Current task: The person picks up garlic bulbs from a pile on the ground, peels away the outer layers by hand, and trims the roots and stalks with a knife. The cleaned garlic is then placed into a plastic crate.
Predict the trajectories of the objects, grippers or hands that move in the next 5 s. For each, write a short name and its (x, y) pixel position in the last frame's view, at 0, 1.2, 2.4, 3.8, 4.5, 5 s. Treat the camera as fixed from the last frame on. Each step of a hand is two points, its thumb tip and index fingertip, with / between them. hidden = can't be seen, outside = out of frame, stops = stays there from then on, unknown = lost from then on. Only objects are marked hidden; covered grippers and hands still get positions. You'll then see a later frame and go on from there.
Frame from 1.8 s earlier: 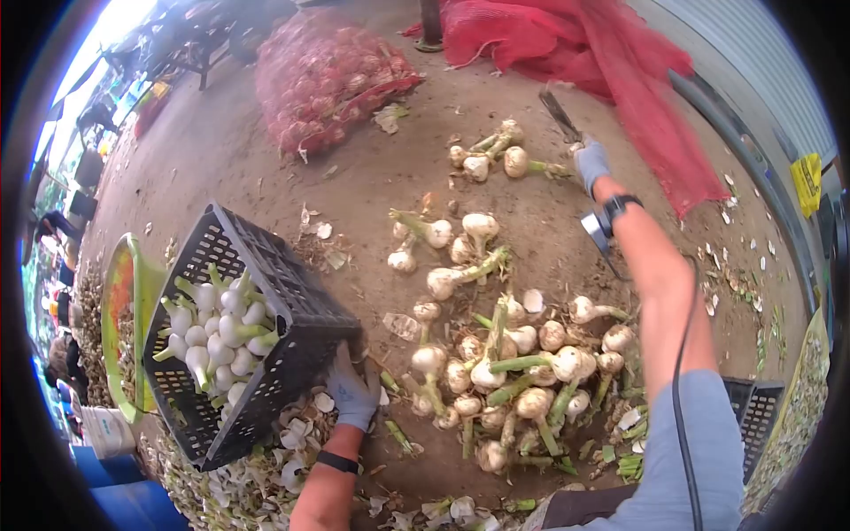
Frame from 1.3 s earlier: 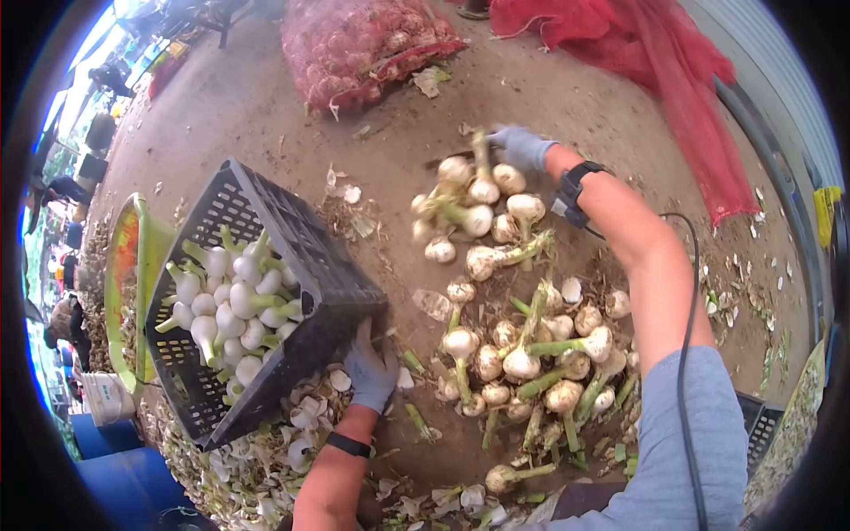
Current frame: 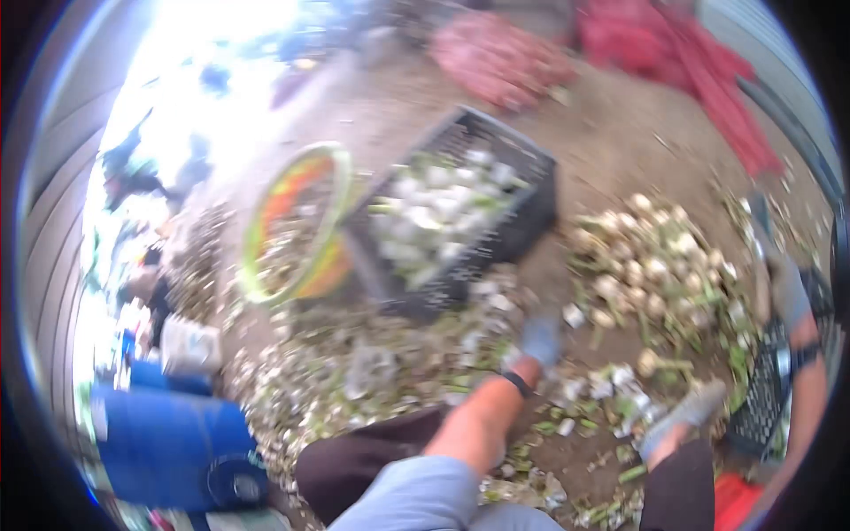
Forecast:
broad-bladed knife: (760, 226) hidden (650, 418) (705, 424) (703, 403) (691, 425)
garlic bulb: hidden (653, 355) (666, 395) hidden hidden hidden
garlic bulb: (649, 361) (649, 361) (649, 361) (690, 388) (667, 420) (660, 442)
left hand: (557, 334)/(552, 318) (663, 354)/(643, 351) (670, 412)/(668, 382) (693, 401)/(711, 371) (691, 442)/(709, 412) (693, 449)/(705, 420)
right hand: (764, 251)/(755, 248) (696, 434)/(694, 427) (667, 434)/(678, 430) (688, 436)/(687, 435) (693, 430)/(701, 425) (672, 439)/(676, 435)

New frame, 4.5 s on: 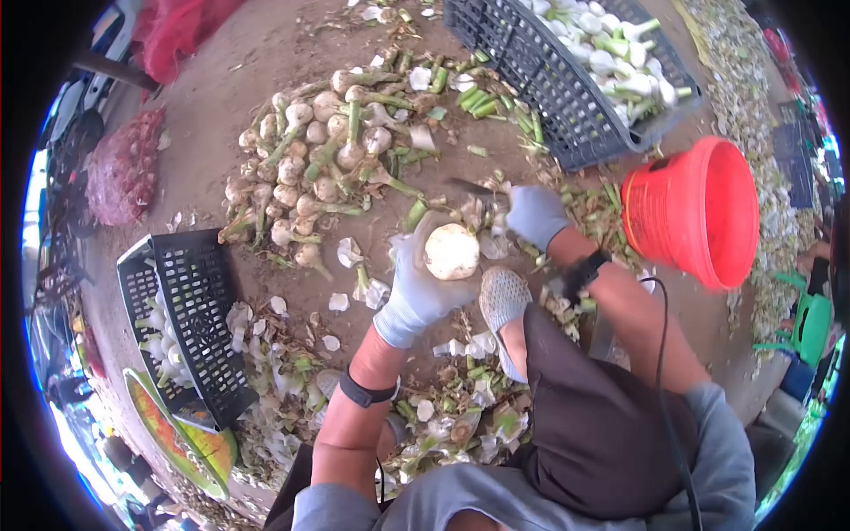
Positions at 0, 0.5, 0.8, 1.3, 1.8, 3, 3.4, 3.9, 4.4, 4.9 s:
broad-bladed knife: (475, 189) (499, 213) (498, 183) (434, 225) (465, 193) (463, 226) (400, 268) (453, 204) (465, 208) (381, 290)
garlic bulb: (452, 251) (475, 273) (472, 339) stops
garlic bulb: (373, 171) (373, 171) (372, 174) (393, 227) (431, 252) (466, 291) stops
garlic bulb: hidden hidden hidden hidden hidden (379, 233) (406, 239) (411, 264) (430, 302) (430, 302)
garlic bulb: (308, 255) (308, 255) (308, 255) (308, 255) (308, 255) (308, 255) (308, 255) (308, 255) (311, 247) (384, 253)
left hand: (471, 264)/(449, 219) (467, 282)/(450, 233) (393, 180)/(364, 181) (415, 230)/(398, 208) (445, 255)/(431, 232) (391, 246)/(373, 220) (430, 258)/(409, 232) (418, 284)/(388, 250) (327, 260)/(299, 241) (413, 257)/(394, 235)
right hand: (500, 220)/(505, 204) (494, 247)/(498, 236) (498, 227)/(499, 221) (463, 239)/(474, 231) (477, 226)/(490, 213) (478, 252)/(480, 239) (450, 250)/(452, 233) (464, 254)/(469, 242) (465, 248)/(471, 239) (430, 272)/(430, 257)

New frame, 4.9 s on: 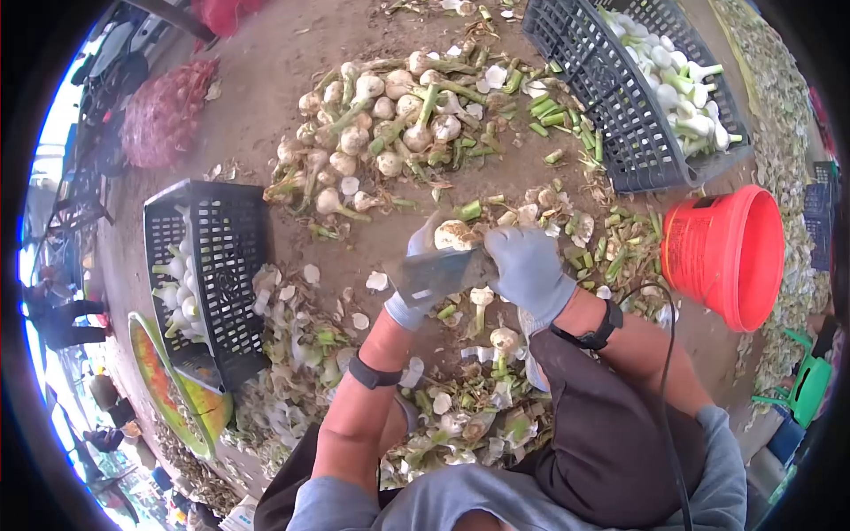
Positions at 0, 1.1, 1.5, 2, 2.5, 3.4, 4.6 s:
broad-bladed knife: (438, 275) (520, 208) (510, 229) (441, 269) (507, 227) (516, 214) (501, 208)
garlic bulb: (454, 238) (407, 246) stops
garlic bulb: (328, 200) (328, 200) (387, 209) (458, 232) (452, 259) (442, 258) (442, 258)
garlic bulb: (363, 200) (363, 200) (363, 200) (363, 200) (363, 200) (395, 207) (435, 274)
left hand: (479, 247)/(462, 222) (342, 202)/(327, 209) (403, 229)/(383, 190) (483, 252)/(469, 225) (485, 272)/(447, 225) (410, 224)/(401, 188) (476, 282)/(465, 245)
right hand: (490, 265)/(494, 250) (511, 250)/(522, 245) (502, 256)/(512, 245) (491, 260)/(499, 240) (505, 268)/(515, 257) (511, 251)/(519, 244) (506, 260)/(519, 253)

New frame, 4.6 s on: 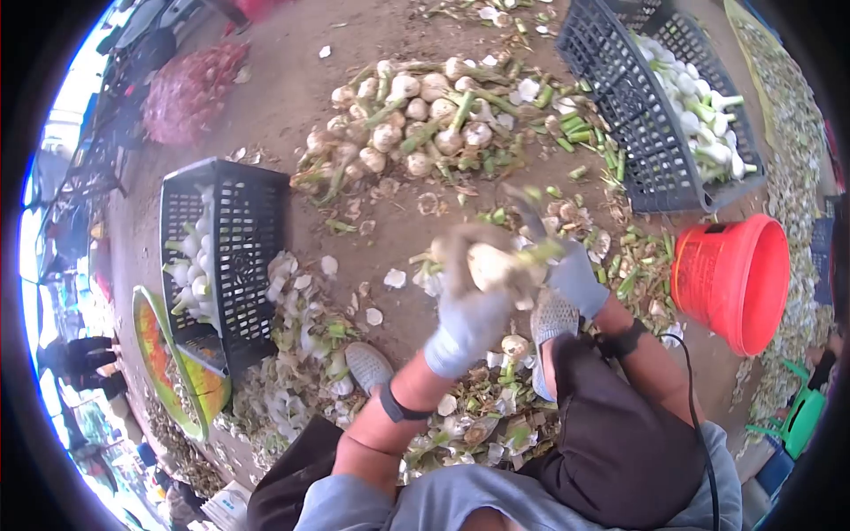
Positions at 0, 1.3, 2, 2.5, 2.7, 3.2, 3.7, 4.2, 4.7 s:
broad-bladed knife: (529, 216) (499, 196) (572, 223) (561, 208) (504, 229) (535, 206) (565, 227) (565, 219) (490, 239)
garlic bulb: (418, 165) (489, 247) (504, 267) hidden hidden hidden hidden hidden hidden
garlic bulb: hidden (425, 162) (425, 162) (408, 189) (440, 211) (491, 256) (503, 264) stops
garlic bulb: hidden hidden hidden hidden hidden hidden hidden (406, 208) (451, 218)
left hand: (506, 283)/(501, 247) (521, 267)/(515, 226) (445, 181)/(442, 198) (405, 205)/(417, 202) (452, 213)/(449, 197) (512, 274)/(500, 224) (496, 229)/(480, 199) (428, 220)/(392, 201) (468, 236)/(449, 197)
right hand: (529, 267)/(542, 262) (529, 241)/(540, 230) (557, 257)/(560, 253) (551, 253)/(555, 248) (530, 255)/(545, 249) (551, 240)/(557, 237) (554, 261)/(562, 259) (562, 254)/(560, 245) (529, 260)/(535, 245)

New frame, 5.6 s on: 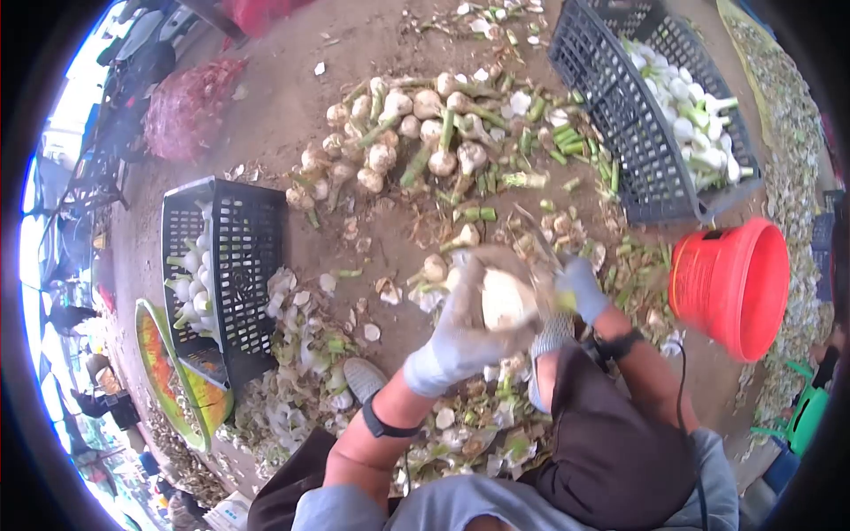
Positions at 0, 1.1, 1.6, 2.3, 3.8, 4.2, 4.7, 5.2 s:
broad-bladed knife: (538, 239) (519, 213) (535, 254) (563, 219) (563, 215) (549, 205) (551, 195) (567, 218)
garlic bulb: (506, 299) (547, 285) (547, 285) (547, 285) hidden hidden hidden hidden
garlic bulb: (471, 155) (471, 155) (471, 155) (480, 176) (537, 292) (537, 292) hidden hidden
garlic bulb: (442, 162) (442, 162) (442, 162) (442, 162) (439, 150) (466, 182) (512, 261) (533, 268)
left hand: (521, 322)/(516, 267) (514, 271)/(506, 245) (511, 268)/(493, 229) (465, 188)/(464, 155) (450, 163)/(462, 138) (472, 188)/(468, 168) (536, 292)/(533, 235) (532, 273)/(533, 214)
right hand: (536, 275)/(547, 271) (532, 248)/(541, 243) (533, 274)/(544, 268) (551, 255)/(560, 248) (552, 249)/(562, 240) (541, 246)/(556, 234) (555, 236)/(571, 230) (553, 253)/(560, 244)

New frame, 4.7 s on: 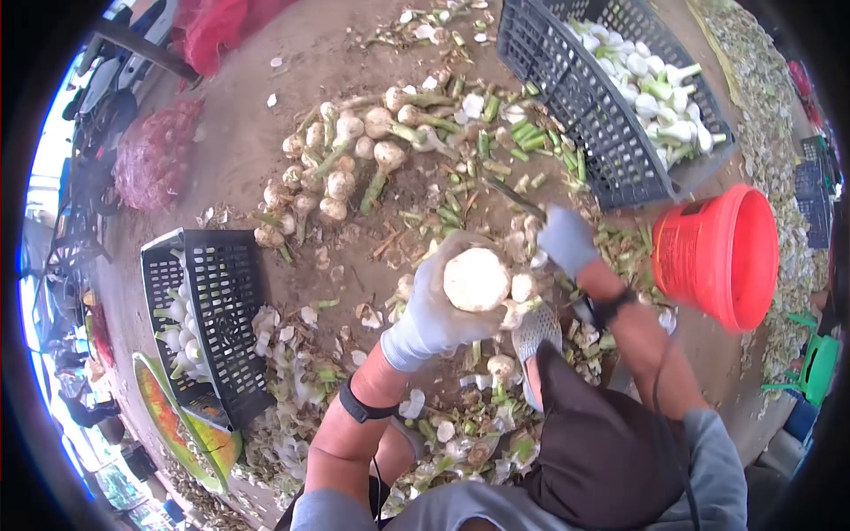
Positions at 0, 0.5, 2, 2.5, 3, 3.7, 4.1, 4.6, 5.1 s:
broad-bladed knife: (515, 196) (536, 217) (533, 239) (535, 214) (524, 216) (522, 227) (526, 223) (532, 218) (475, 209)
garlic bulb: (475, 279) (500, 280) (508, 315) hidden hidden hidden hidden hidden hidden
garlic bulb: (388, 155) (388, 155) (449, 255) (483, 298) (483, 298) (483, 298) (483, 298) (483, 298) hidden
garlic bulb: (333, 208) (333, 208) (333, 208) (332, 206) (376, 236) (470, 263) (488, 285) (501, 348) (501, 348)
garlic bulb: (340, 185) (340, 185) (340, 185) (340, 185) (340, 185) (340, 185) (340, 185) (401, 187) (463, 244)
left hand: (503, 308)/(491, 252) (496, 290)/(492, 226) (488, 266)/(440, 230) (348, 210)/(313, 209) (387, 269)/(372, 220) (483, 280)/(465, 233) (514, 316)/(490, 240) (407, 210)/(396, 167) (482, 265)/(476, 221)
right hand: (525, 239)/(541, 229) (525, 256)/(532, 245) (508, 271)/(518, 260) (528, 255)/(536, 252) (515, 262)/(525, 254) (532, 237)/(544, 236) (529, 260)/(533, 251) (524, 247)/(529, 232) (497, 231)/(511, 227)

